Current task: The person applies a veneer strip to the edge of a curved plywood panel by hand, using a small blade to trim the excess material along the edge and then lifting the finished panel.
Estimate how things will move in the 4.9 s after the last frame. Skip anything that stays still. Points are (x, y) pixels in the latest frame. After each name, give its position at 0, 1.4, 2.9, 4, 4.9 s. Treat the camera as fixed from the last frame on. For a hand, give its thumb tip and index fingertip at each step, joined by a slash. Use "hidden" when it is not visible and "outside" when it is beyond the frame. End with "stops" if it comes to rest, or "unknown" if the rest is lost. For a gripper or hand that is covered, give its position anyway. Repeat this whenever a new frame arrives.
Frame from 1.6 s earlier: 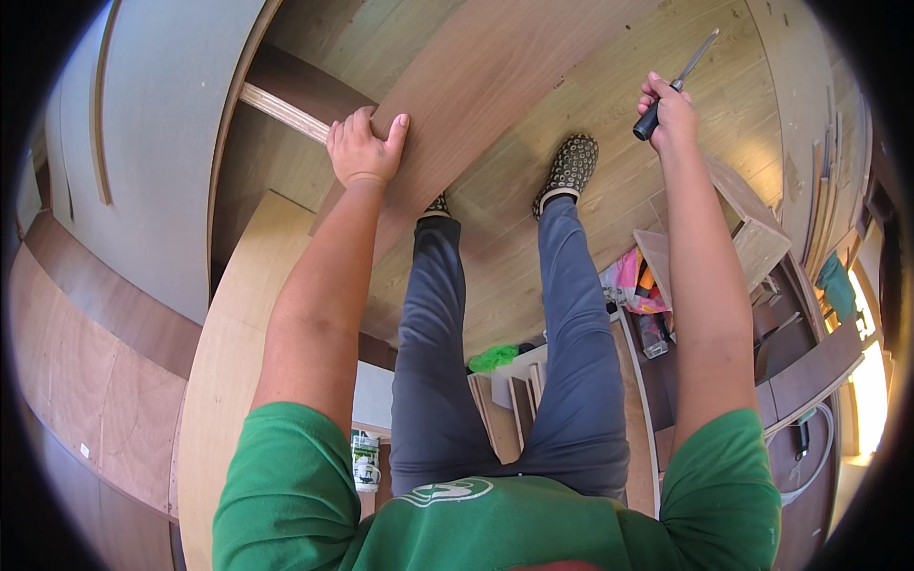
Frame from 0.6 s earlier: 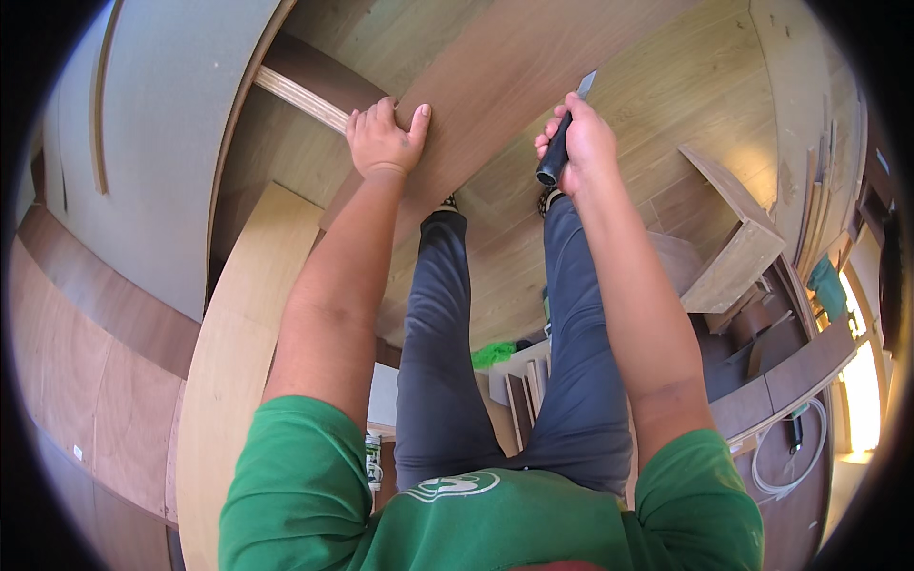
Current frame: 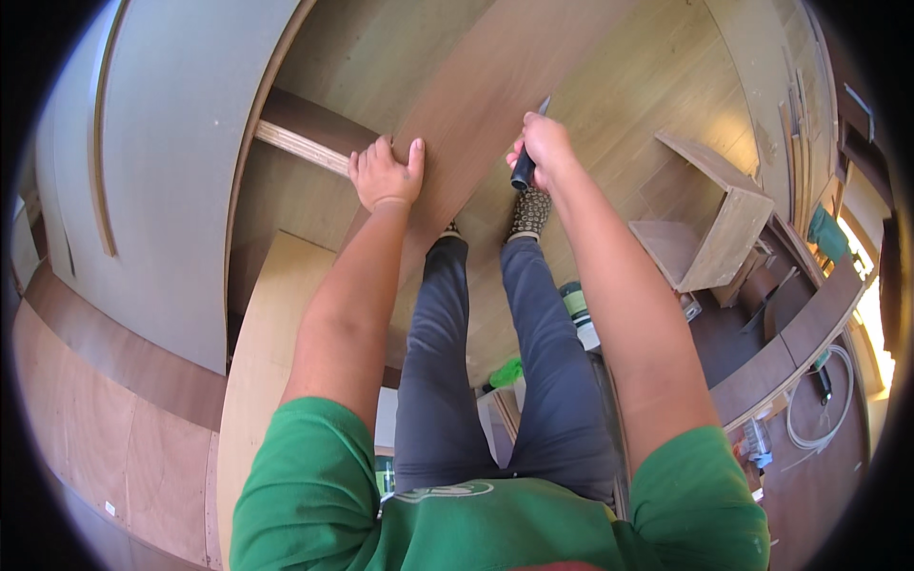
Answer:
long blade with black handle: (531, 140) (522, 155) (553, 306) (528, 184) (509, 177)
left hand: (417, 142)/(388, 138) (408, 140)/(380, 137) (400, 140)/(373, 145) (427, 151)/(378, 122) (434, 156)/(385, 125)
right hand: (527, 108)/(520, 124) (517, 134)/(512, 150) (534, 325)/(537, 328) (519, 181)/(514, 196) (505, 156)/(501, 171)

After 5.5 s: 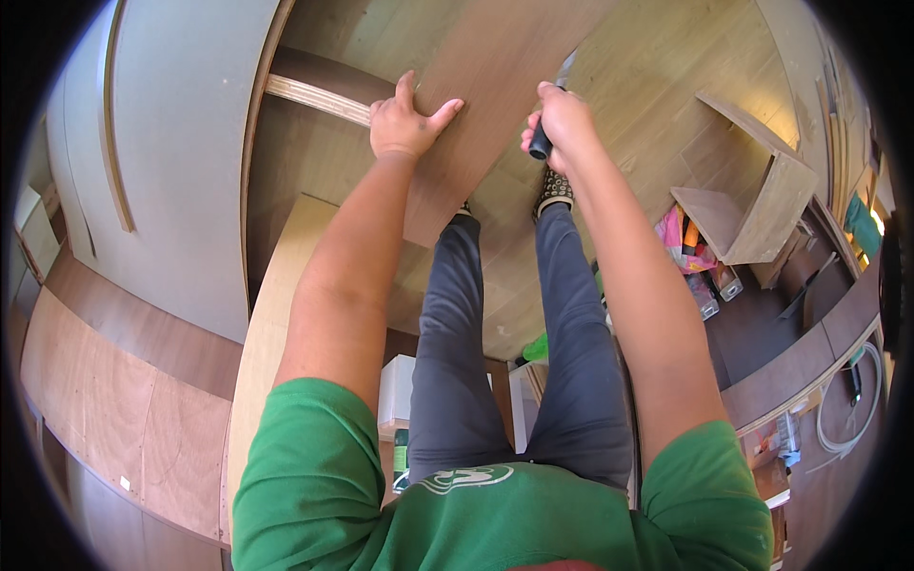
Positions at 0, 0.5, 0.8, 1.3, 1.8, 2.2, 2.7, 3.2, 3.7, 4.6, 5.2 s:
long blade with black handle: (553, 100) (540, 127) (531, 147) (531, 149) (519, 146) (517, 150) (501, 173) (472, 204) (460, 222) (439, 259) (423, 280)
right hand: (542, 86)/(542, 104) (530, 110)/(525, 128) (520, 134)/(514, 154) (527, 128)/(518, 146) (514, 121)/(507, 137) (508, 136)/(500, 149) (490, 166)/(481, 181) (465, 191)/(460, 205) (453, 215)/(447, 230) (433, 251)/(428, 266) (417, 272)/(414, 284)

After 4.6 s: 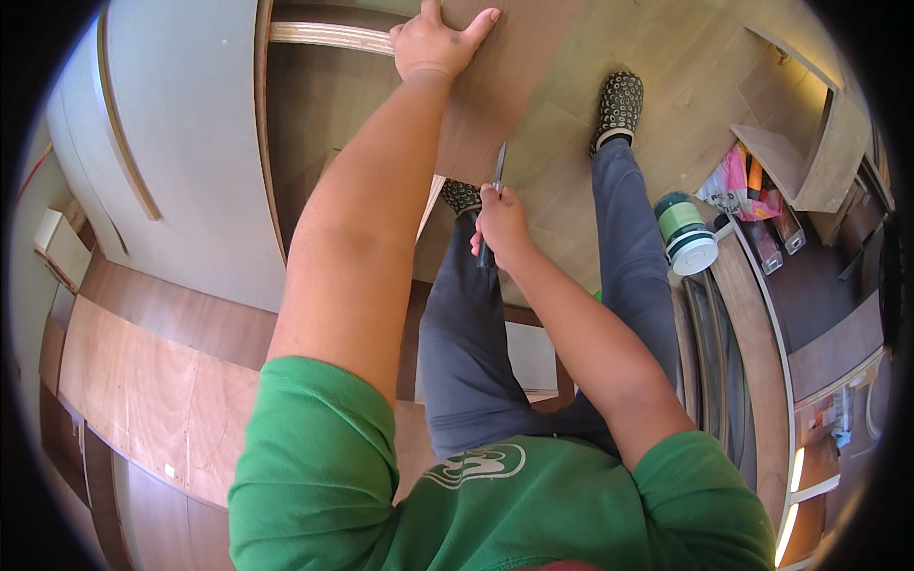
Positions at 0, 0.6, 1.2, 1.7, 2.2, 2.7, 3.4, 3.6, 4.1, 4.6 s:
long blade with black handle: (494, 197) (477, 223) (501, 217) (484, 210) (491, 213) (470, 215) (571, 182) (579, 174) (568, 181) (552, 191)
left hand: (498, 15)/outside (497, 11)/outside (497, 13)/outside (493, 12)/outside (486, 12)/outside (489, 9)/outside (443, 31)/(368, 7) (440, 132)/(413, 127) (508, 161)/(470, 149) (504, 183)/(488, 168)
right hand: (487, 188)/(482, 205) (470, 213)/(467, 228) (490, 217)/(484, 231) (476, 199)/(473, 214) (477, 204)/(474, 224) (463, 205)/(458, 216) (556, 185)/(554, 197) (560, 180)/(559, 188) (558, 187)/(554, 196) (545, 196)/(541, 206)

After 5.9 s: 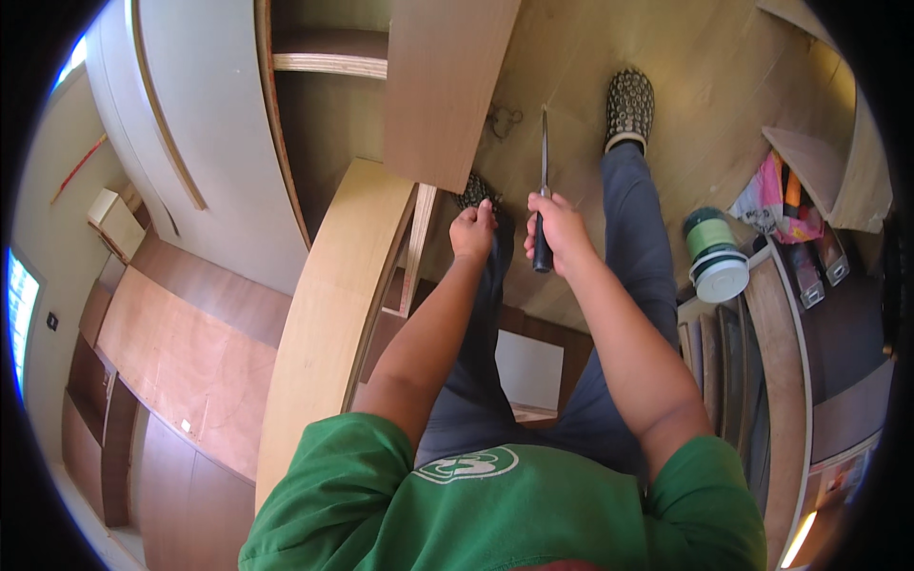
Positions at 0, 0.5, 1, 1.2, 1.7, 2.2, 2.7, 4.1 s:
long blade with black handle: (544, 193) (562, 193) (758, 163) (797, 184) (839, 168) (868, 168) (852, 166) hidden
left hand: (488, 207)/(489, 217) (486, 216)/(483, 221) (476, 222)/(472, 242) (466, 180)/(454, 194) (447, 171)/(437, 182) (526, 116)/(496, 141) (670, 70)/(579, 74) unknown
right hand: (531, 195)/(535, 208) (550, 199)/(554, 209) (726, 201)/(730, 209) (766, 216)/(771, 226) (813, 181)/(813, 191) (853, 164)/(853, 171) (840, 164)/(839, 177) unknown

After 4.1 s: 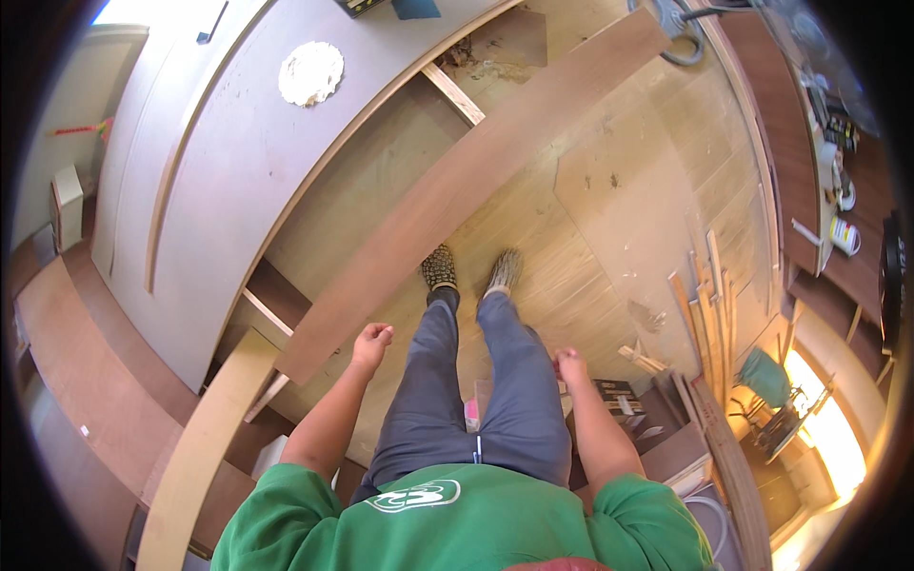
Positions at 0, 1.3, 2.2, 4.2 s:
long brown veneered plywood panel: (454, 186) (464, 168) (450, 164) (383, 260)
left hand: (391, 328)/(389, 329) (378, 254)/(396, 258) (364, 243)/(372, 242) (367, 289)/(378, 270)
right hand: (556, 350)/(554, 353) (562, 88)/(568, 94) (526, 81)/(535, 63) (436, 203)/(442, 183)

